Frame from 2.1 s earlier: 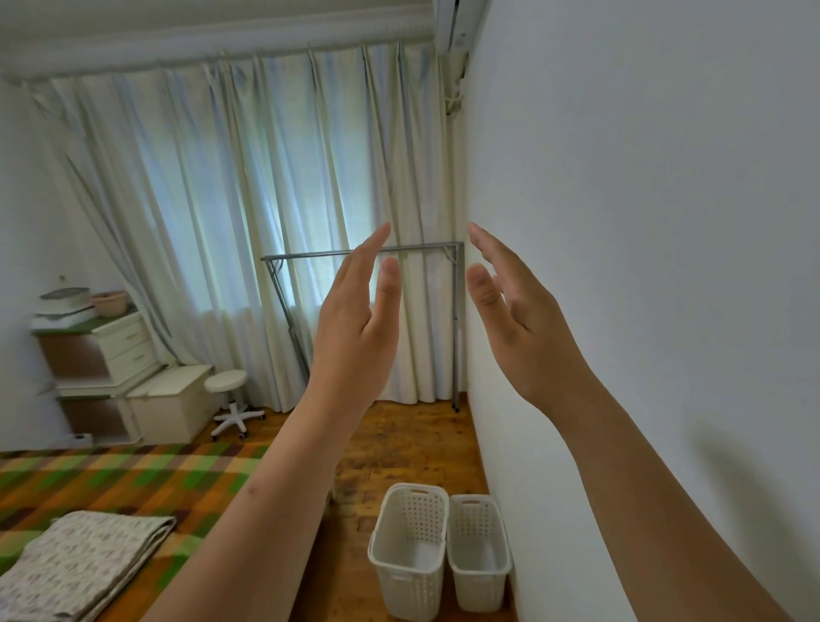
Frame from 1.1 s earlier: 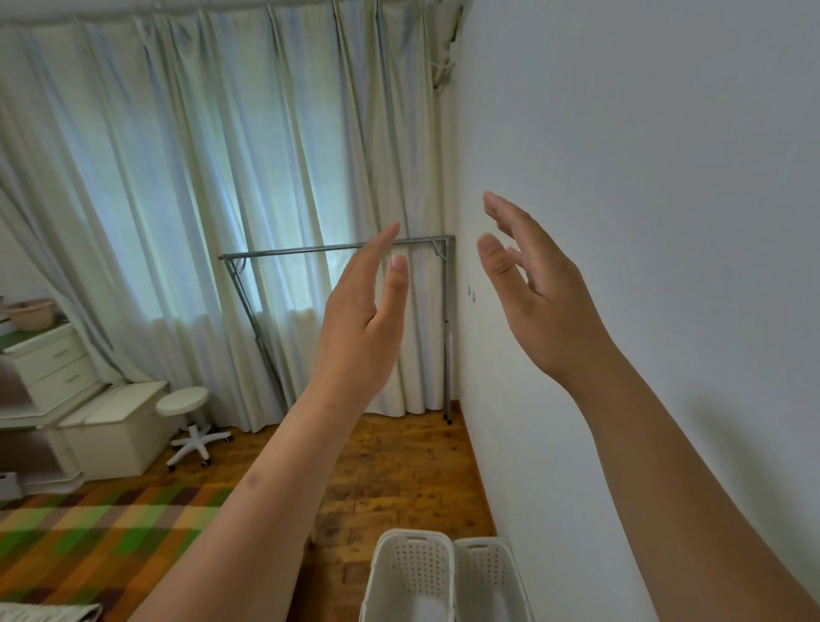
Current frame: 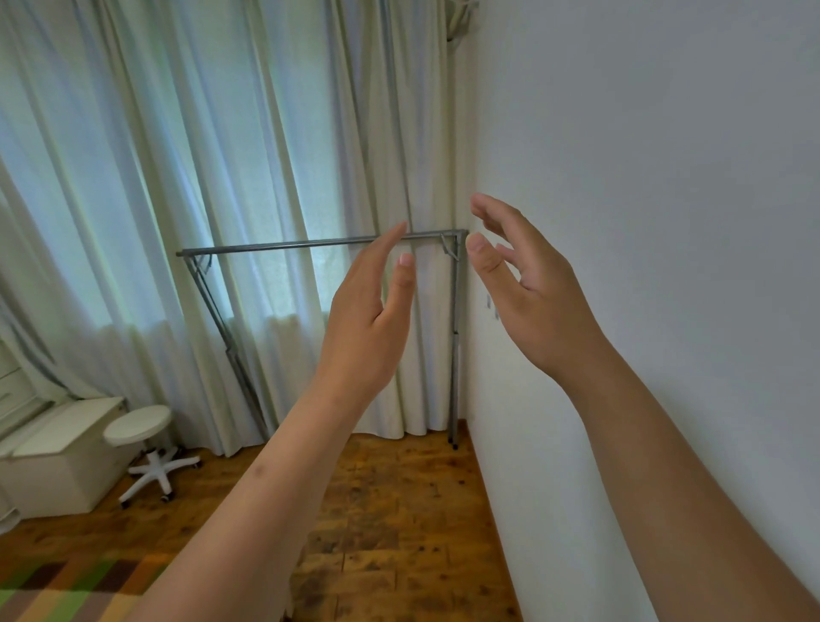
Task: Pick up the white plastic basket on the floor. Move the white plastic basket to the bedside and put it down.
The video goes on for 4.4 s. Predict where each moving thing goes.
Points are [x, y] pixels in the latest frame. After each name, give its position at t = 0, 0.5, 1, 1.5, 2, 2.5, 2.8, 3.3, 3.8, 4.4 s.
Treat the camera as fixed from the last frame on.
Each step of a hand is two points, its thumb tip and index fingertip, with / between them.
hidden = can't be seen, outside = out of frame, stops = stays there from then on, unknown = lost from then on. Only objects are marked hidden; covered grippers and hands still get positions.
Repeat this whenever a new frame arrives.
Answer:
large white plastic basket: outside outside outside outside outside outside outside [376, 516] [353, 479] [343, 443]
left hand: [408, 252]/[405, 220] [413, 258]/[409, 236] [396, 391]/[388, 381] outside outside outside outside [257, 511]/[271, 529] [223, 455]/[233, 474] [246, 416]/[251, 424]
right hand: [474, 231]/[476, 192] [460, 235]/[460, 212] [433, 358]/[428, 350] [421, 557]/[423, 553] outside/[428, 618] outside [421, 581]/[426, 590] [438, 433]/[449, 459] [426, 405]/[436, 430] [410, 387]/[416, 408]

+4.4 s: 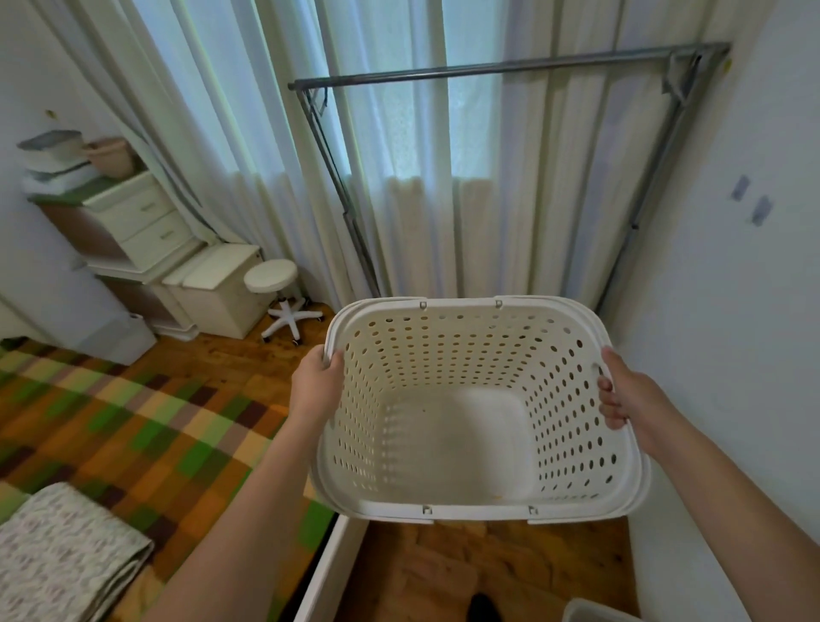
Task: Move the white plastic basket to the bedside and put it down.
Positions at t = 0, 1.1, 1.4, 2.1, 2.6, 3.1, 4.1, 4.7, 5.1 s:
large white plastic basket: [474, 409] [391, 260] [352, 247] [294, 218] [242, 225] [176, 231] [106, 251] [109, 297] [124, 321]
left hand: [344, 343]/[350, 356] [312, 226]/[318, 230] [271, 221]/[277, 227] [220, 207]/[226, 211] [165, 216]/[173, 218] [94, 223]/[102, 228] [24, 250]/[31, 253] [37, 303]/[42, 304] [72, 325]/[64, 330]
right hand: [598, 346]/[603, 385] [456, 219]/[455, 235] [403, 204]/[405, 216] [325, 180]/[331, 187] [263, 186]/[271, 191] [196, 188]/[206, 192] [118, 209]/[123, 211] [118, 253]/[119, 256] [132, 282]/[126, 274]

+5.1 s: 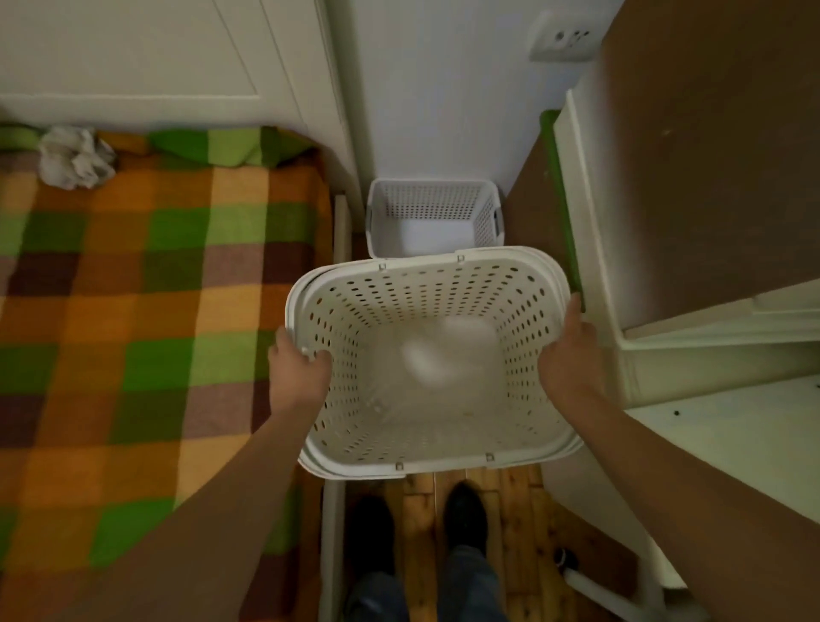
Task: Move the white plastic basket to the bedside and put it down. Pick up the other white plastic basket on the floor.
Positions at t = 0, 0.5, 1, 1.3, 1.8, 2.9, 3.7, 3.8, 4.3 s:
large white plastic basket: [433, 363] [438, 328] [443, 309] stops
left hand: [319, 356]/[303, 336] [358, 311]/[341, 291] [363, 294]/[351, 281] [364, 284]/[354, 271] [390, 256]/[379, 239] unknown
right hand: [555, 345]/[578, 293] [528, 324]/[551, 283] [522, 302]/[541, 271] [518, 300]/[536, 277] [481, 258]/[501, 235] unknown

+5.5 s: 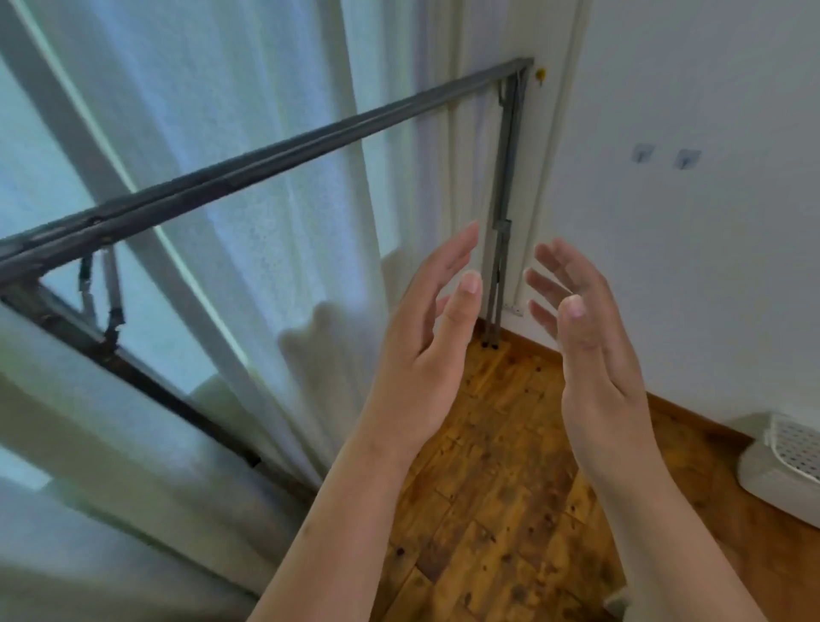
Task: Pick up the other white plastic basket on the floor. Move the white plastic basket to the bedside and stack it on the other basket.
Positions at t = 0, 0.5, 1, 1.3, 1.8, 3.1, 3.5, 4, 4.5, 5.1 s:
small white plastic basket: [784, 469] [784, 469] [784, 469] [784, 469] [784, 469] [784, 469] outside outside outside outside
left hand: [490, 261]/[491, 216] [733, 147]/[714, 141] [817, 103]/outside outside outside [743, 388]/[743, 389] [769, 443]/[764, 444] [805, 430]/[814, 430] outside outside
right hand: [593, 286]/[574, 234] [796, 174]/[782, 154] outside outside outside outside outside outside outside outside

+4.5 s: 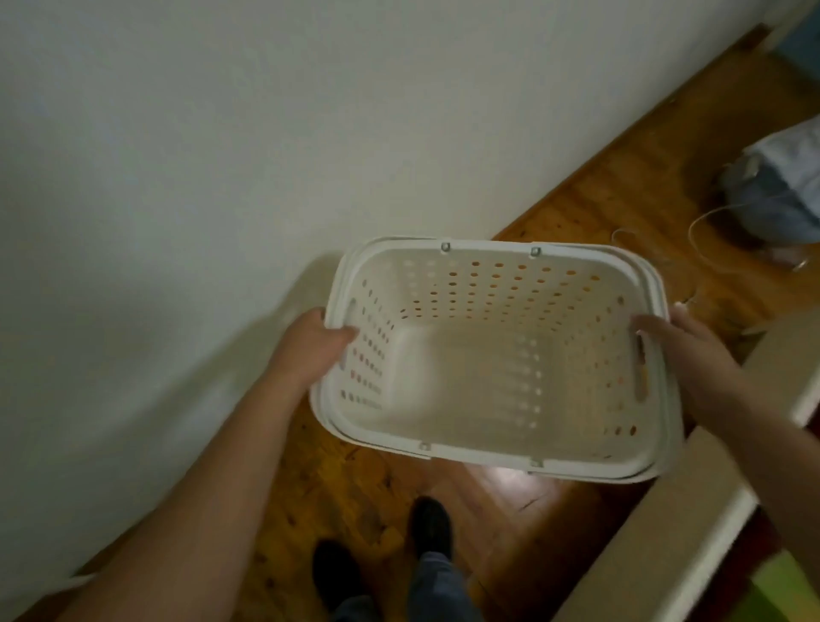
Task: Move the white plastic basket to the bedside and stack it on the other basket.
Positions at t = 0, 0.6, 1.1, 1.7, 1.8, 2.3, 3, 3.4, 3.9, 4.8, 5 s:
small white plastic basket: [500, 359] [306, 430] hidden hidden hidden hidden hidden hidden hidden hidden hidden
left hand: [352, 324]/[347, 318] outside unknown
right hand: [630, 314]/[620, 302] [615, 249]/[547, 207] outside unknown

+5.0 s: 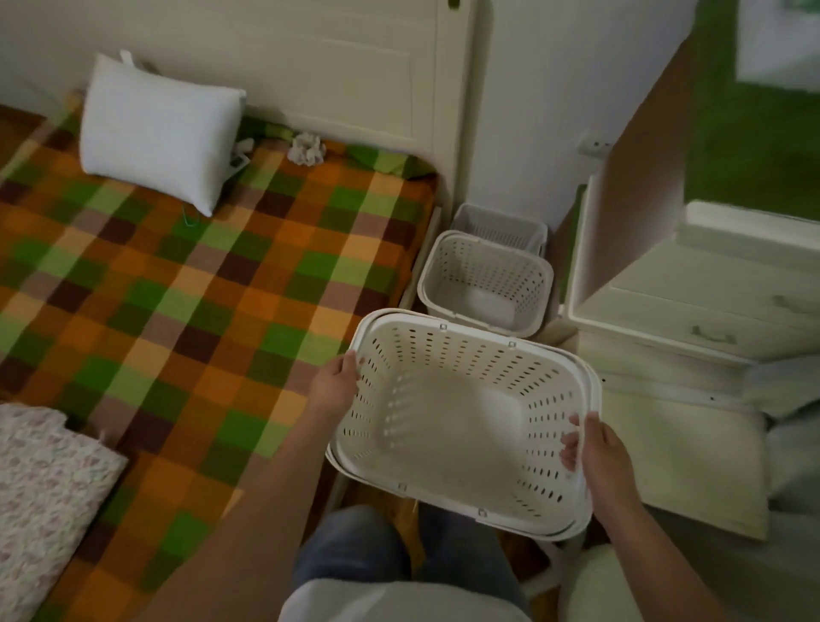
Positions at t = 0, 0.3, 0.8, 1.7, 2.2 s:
small white plastic basket: [465, 422] [460, 378] [463, 362] stops
left hand: [351, 351]/[363, 375] [380, 321]/[386, 338] [406, 328]/[406, 336] [416, 337]/[412, 340] [411, 334]/[408, 336]
right hand: [588, 414]/[566, 420] [542, 379]/[529, 389] [516, 376]/[507, 376] [509, 377]/[506, 374] [516, 371]/[514, 371]

